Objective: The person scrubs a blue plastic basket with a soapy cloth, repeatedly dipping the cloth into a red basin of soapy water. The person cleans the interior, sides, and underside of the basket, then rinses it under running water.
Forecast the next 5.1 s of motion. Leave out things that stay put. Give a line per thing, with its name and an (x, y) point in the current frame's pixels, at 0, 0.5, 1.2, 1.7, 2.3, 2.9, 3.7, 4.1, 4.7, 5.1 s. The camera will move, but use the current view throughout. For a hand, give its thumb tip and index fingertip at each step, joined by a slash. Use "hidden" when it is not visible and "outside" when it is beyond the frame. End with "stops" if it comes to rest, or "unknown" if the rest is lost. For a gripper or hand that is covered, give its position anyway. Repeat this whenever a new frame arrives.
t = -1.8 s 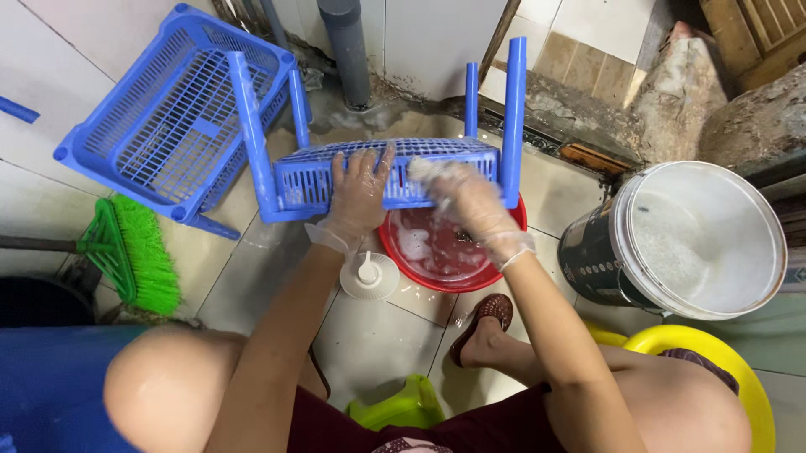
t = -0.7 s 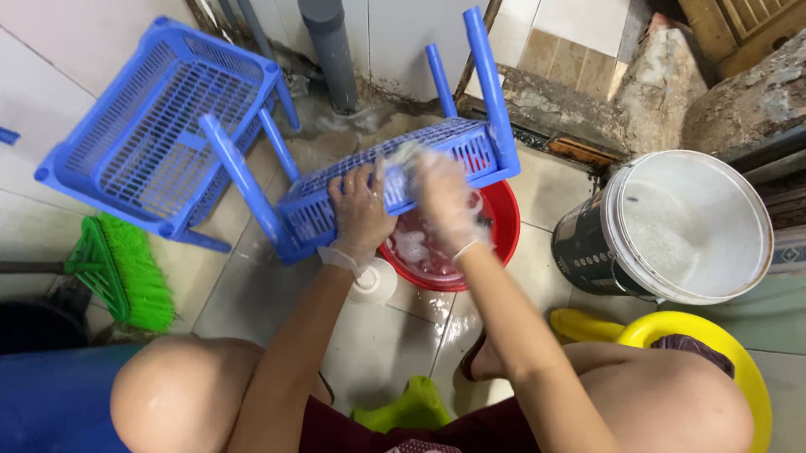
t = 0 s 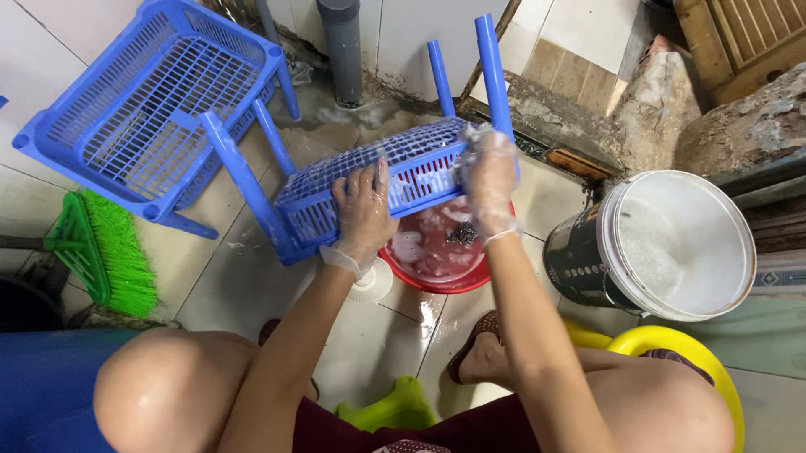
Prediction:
blue plastic basket with legs: (384, 179) (388, 180) (387, 178) (383, 179) (370, 185) (342, 193) (344, 200) (343, 192) (357, 192) (345, 192)
soapy white cloth: (476, 148) (506, 145) (486, 184) (488, 180) (495, 178) (437, 177) (456, 168) (467, 147) (506, 99) (474, 189)
left hand: (392, 203)/(383, 157) (394, 205)/(384, 157) (389, 212)/(388, 163) (385, 214)/(386, 167) (393, 229)/(385, 172) (413, 218)/(421, 192) (416, 221)/(428, 181) (419, 222)/(435, 180) (431, 231)/(458, 189) (423, 227)/(445, 188)
right hand: (468, 141)/(464, 144) (508, 134)/(502, 139) (475, 192)/(489, 183) (486, 186)/(494, 183) (464, 184)/(470, 163) (427, 184)/(447, 144) (437, 164)/(450, 153) (454, 132)/(458, 126) (515, 69)/(502, 74) (467, 171)/(467, 163)

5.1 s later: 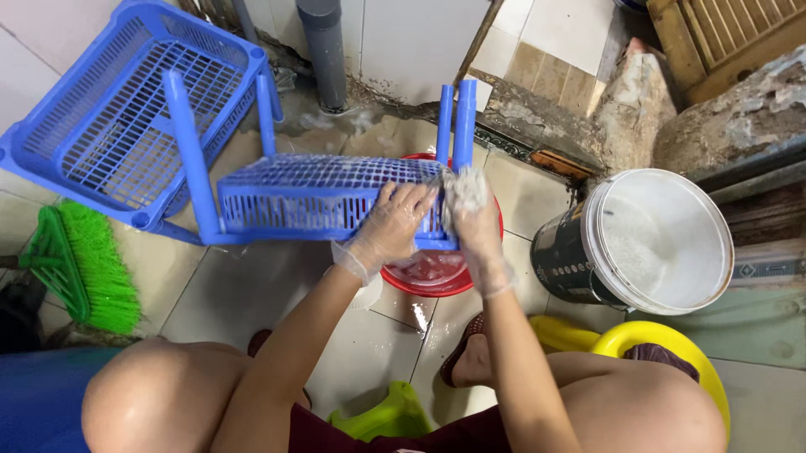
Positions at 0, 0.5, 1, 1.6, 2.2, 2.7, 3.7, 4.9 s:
blue plastic basket with legs: (335, 196) (342, 194) (347, 196) (348, 197) (340, 189) (353, 192) (400, 163) (410, 154)
soapy white cloth: (463, 194) (469, 194) (498, 117) (501, 214) (454, 194) (513, 123) (476, 142) (459, 174)
left hand: (414, 231)/(435, 192) (417, 221)/(433, 173) (425, 236)/(450, 191) (424, 225)/(441, 175) (422, 221)/(434, 182) (429, 243)/(454, 207) (409, 221)/(359, 149) (344, 151)/(337, 141)
right hand: (456, 176)/(457, 167) (466, 180)/(460, 173) (490, 104)/(482, 113) (502, 182)/(498, 176) (441, 206)/(468, 161) (488, 114)/(524, 80) (461, 144)/(473, 104) (452, 169)/(460, 163)

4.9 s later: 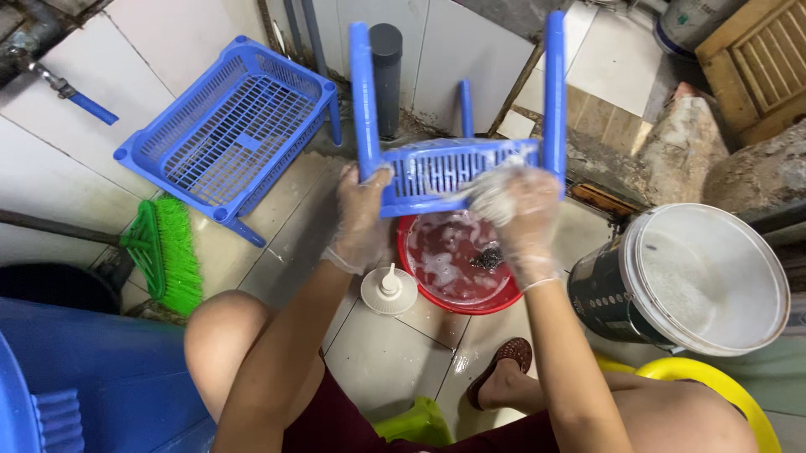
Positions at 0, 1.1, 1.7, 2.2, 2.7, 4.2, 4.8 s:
blue plastic basket with legs: (451, 174) (434, 170) (415, 175) stops
soapy white cloth: (496, 191) (432, 189) (454, 151) (468, 153) (450, 168) (431, 198) (430, 199)
left hand: (393, 169)/(387, 161) (383, 183)/(375, 189) (374, 183)/(357, 179) (373, 196)/(365, 182) (370, 195)/(365, 184) (372, 183)/(367, 196) (374, 182)/(371, 195)
right hand: (490, 186)/(498, 181) (434, 199)/(430, 188) (441, 152)/(455, 137) (466, 150)/(464, 150) (455, 177)/(451, 170) (423, 198)/(417, 197) (422, 195)/(423, 202)

